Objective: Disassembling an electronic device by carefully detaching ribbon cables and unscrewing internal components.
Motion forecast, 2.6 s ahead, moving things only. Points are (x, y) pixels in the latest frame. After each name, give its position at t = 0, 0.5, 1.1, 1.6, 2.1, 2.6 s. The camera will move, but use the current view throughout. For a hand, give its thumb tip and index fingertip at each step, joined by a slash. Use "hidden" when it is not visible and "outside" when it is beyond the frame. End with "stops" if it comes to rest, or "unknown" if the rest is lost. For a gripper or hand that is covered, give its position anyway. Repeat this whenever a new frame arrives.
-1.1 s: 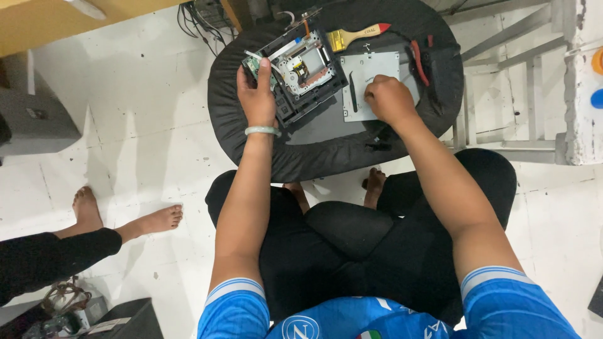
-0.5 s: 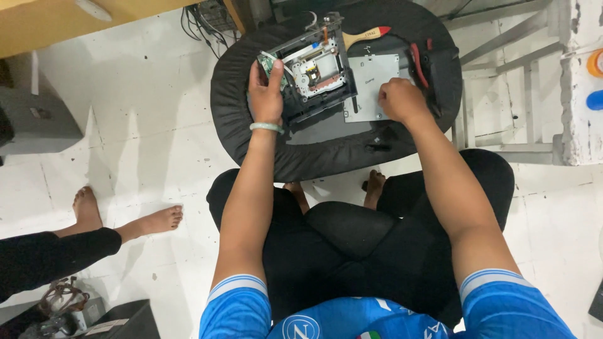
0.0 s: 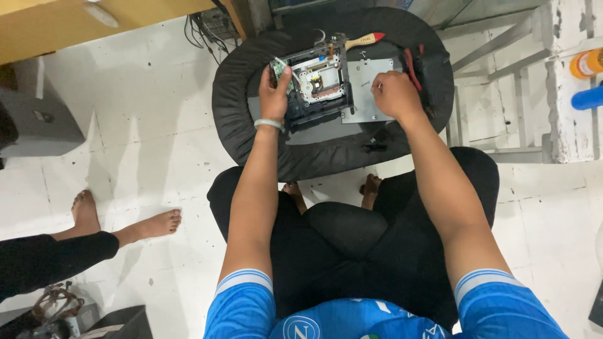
small screwdriver with dark and red handle: hidden (361, 75) (346, 88) (347, 84) (344, 86) (334, 91)
right hand: (375, 87)/(374, 88) (369, 68)/(375, 52) (357, 98)/(362, 87) (354, 82)/(352, 81) (333, 90)/(343, 80) (330, 92)/(335, 81)

